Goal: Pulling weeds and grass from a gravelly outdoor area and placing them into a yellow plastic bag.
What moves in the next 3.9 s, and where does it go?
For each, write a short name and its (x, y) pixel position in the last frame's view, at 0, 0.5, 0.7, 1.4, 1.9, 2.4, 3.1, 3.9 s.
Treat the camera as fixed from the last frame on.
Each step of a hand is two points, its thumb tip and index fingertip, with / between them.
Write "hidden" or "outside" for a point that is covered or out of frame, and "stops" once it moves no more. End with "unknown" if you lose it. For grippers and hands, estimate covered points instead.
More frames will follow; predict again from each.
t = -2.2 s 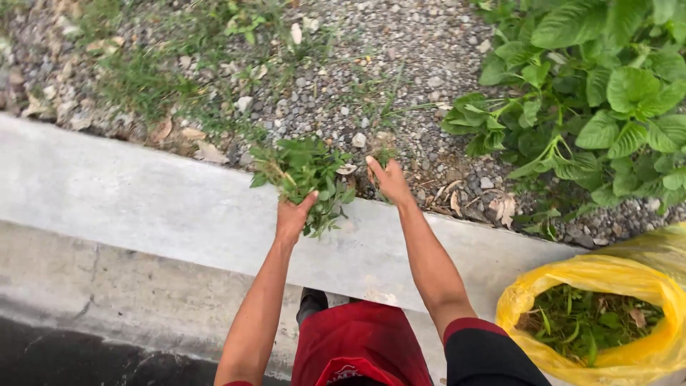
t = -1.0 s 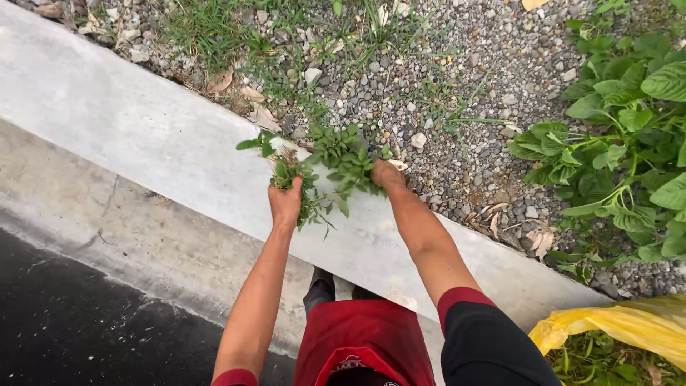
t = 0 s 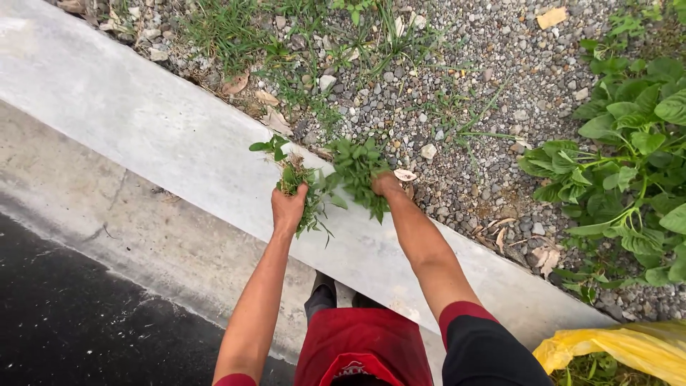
bunch of green weeds: (297, 184) (299, 180) (301, 185) (305, 178) (314, 182) (314, 180) (325, 177) (392, 166)
small broad-leaved weed: (359, 172) (353, 161) (349, 152) (362, 167) (350, 156) (348, 154) (372, 159) hidden
left hand: (304, 183)/(301, 184) (305, 182)/(303, 184) (307, 185)/(304, 187) (311, 182)/(307, 184) (319, 180)/(314, 180) (318, 181)/(312, 180) (330, 177)/(324, 174) (412, 182)/(390, 152)
right hand: (378, 184)/(378, 181) (352, 158)/(357, 151) (345, 155)/(342, 146) (368, 166)/(368, 161) (347, 157)/(356, 150) (350, 158)/(352, 155) (375, 161)/(372, 157) (402, 179)/(400, 166)

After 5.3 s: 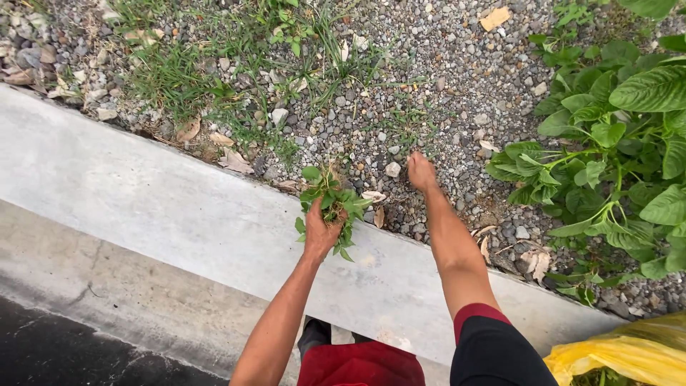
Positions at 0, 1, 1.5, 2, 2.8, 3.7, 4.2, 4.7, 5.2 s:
bunch of green weeds: (332, 204) (329, 195) (322, 206) (308, 219) (291, 248) (138, 166) (165, 159) (164, 152) (178, 158)
thin wispy grass tuft: (413, 131) (417, 136) (412, 137) (443, 186) (361, 234) hidden hidden hidden hidden
left hand: (345, 213)/(333, 192) (343, 203)/(329, 184) (336, 215)/(325, 196) (320, 223)/(310, 209) (296, 237)/(282, 218) (130, 160)/(127, 154) (160, 157)/(158, 156) (164, 147)/(161, 141) (179, 155)/(173, 147)
right hand: (409, 156)/(411, 158) (409, 132)/(415, 128) (410, 141)/(414, 142) (431, 187)/(429, 197) (363, 229)/(363, 212) (231, 157)/(244, 147) (253, 134)/(253, 120) (261, 143)/(266, 132) (237, 114)/(242, 120)

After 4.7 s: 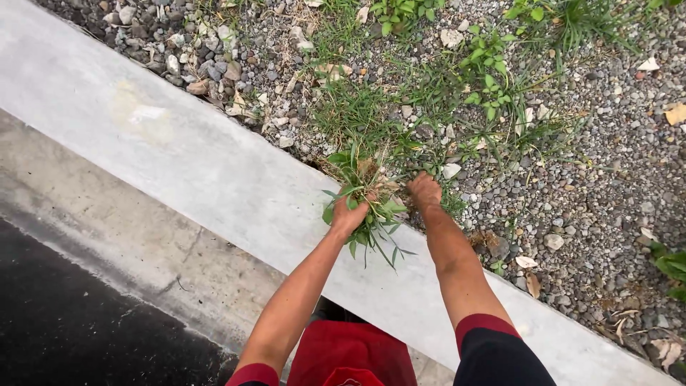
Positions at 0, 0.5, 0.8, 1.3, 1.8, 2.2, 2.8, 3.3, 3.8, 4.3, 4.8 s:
bunch of green weeds: (366, 198) (369, 204) (372, 203) (378, 205) (376, 199) (376, 196) (375, 197) (379, 197) (380, 203) (392, 208) (399, 211)
small grass sprigs: hidden hidden hidden hidden hidden (449, 202) (449, 202) (430, 166) (437, 176) (441, 201) (469, 216)
left hand: (372, 197)/(358, 185) (378, 203)/(360, 190) (381, 204)/(363, 192) (390, 206)/(372, 190) (388, 202)/(368, 185) (383, 200)/(367, 185) (384, 202)/(369, 187) (391, 203)/(374, 188) (393, 210)/(373, 192) (405, 214)/(387, 196) (412, 217)/(397, 199)
right hand: (417, 188)/(421, 177) (429, 170)/(427, 174) (440, 179)/(443, 179) (428, 191)/(422, 189) (418, 187)/(418, 188) (414, 169)/(409, 152) (404, 176)/(404, 176) (435, 167)/(440, 158) (440, 174)/(445, 172) (448, 207)/(449, 194) (473, 215)/(471, 216)

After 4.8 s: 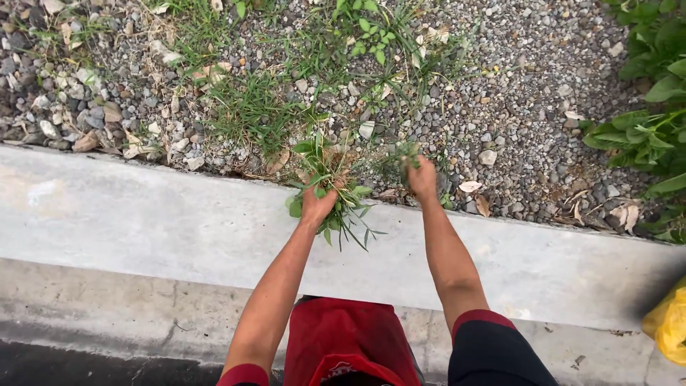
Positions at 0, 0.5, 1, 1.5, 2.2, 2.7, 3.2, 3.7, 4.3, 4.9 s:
bunch of green weeds: (327, 184) (337, 186) (345, 183) (358, 178) (360, 175) (364, 173) (367, 170) (358, 172) (356, 164) (338, 157)
small grass sprigs: (401, 161) (383, 169) (417, 149) (441, 151) (463, 144) (436, 154) (434, 151) (448, 153) (445, 132) hidden
left hand: (340, 186)/(323, 173) (349, 188)/(333, 175) (357, 187)/(344, 174) (373, 181)/(353, 166) (374, 179)/(352, 163) (378, 177)/(360, 163) (377, 174)/(359, 160) (364, 175)/(347, 162) (364, 169)/(348, 157) (345, 161)/(330, 152)
right hand: (401, 160)/(400, 161) (393, 177)/(382, 165) (427, 152)/(425, 140) (438, 155)/(450, 161) (455, 144)/(453, 147) (443, 154)/(444, 151) (444, 154)/(445, 151) (443, 150)/(443, 156) (434, 129)/(436, 128) (382, 72)/(387, 74)

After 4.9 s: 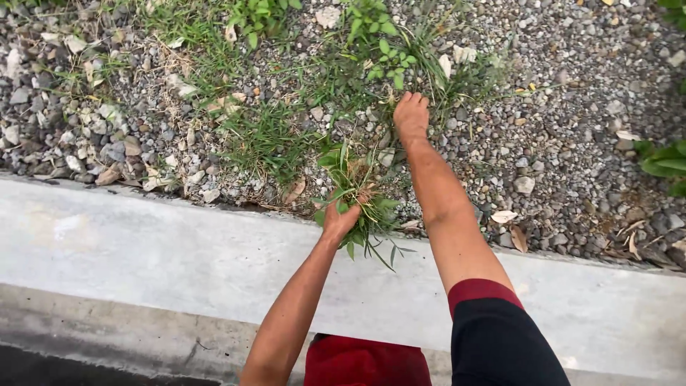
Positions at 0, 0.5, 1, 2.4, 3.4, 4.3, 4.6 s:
bunch of green weeds: (357, 195) (349, 204) (361, 196) (371, 203) (331, 232) (252, 239) (247, 243)
long-bladed grass tuft: (463, 81) (463, 81) (463, 81) (458, 95) (357, 186) hidden hidden
left hand: (364, 201)/(348, 188) (356, 209)/(333, 197) (370, 204)/(352, 197) (380, 206)/(364, 196) (339, 232)/(331, 225) (251, 236)/(246, 229) (245, 237)/(238, 232)
right hand: (404, 100)/(410, 100) (398, 126)/(412, 130) (431, 151)/(437, 135) (442, 113)/(445, 118) (364, 204)/(369, 193) (320, 145)/(333, 143) (288, 169)/(289, 172)

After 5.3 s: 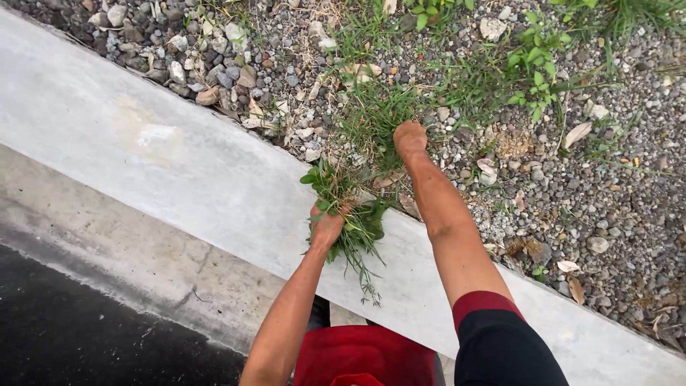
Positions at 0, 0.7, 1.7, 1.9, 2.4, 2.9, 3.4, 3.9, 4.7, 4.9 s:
bunch of green weeds: (343, 209) (347, 209) (355, 204) (353, 200) (351, 192) (343, 195) (346, 201) (360, 209) (358, 211) (352, 213)
dense grass clump: (381, 118) (385, 126) (375, 124) (371, 149) (368, 130) (360, 136) (422, 201) (409, 189) (397, 173) (418, 179)
left hand: (349, 205)/(340, 197) (351, 208)/(341, 195) (362, 202)/(352, 191) (358, 202)/(348, 192) (357, 195)/(344, 188) (350, 198)/(338, 189) (356, 199)/(346, 190) (366, 204)/(355, 199) (363, 206)/(351, 201) (359, 207)/(348, 203)
right hand: (404, 134)/(410, 128) (415, 146)/(412, 138) (397, 143)/(395, 139) (385, 172)/(374, 162) (367, 141)/(360, 128) (367, 133)/(367, 125) (431, 213)/(428, 213) (434, 176)/(429, 177) (408, 177)/(400, 170) (421, 166)/(416, 168)

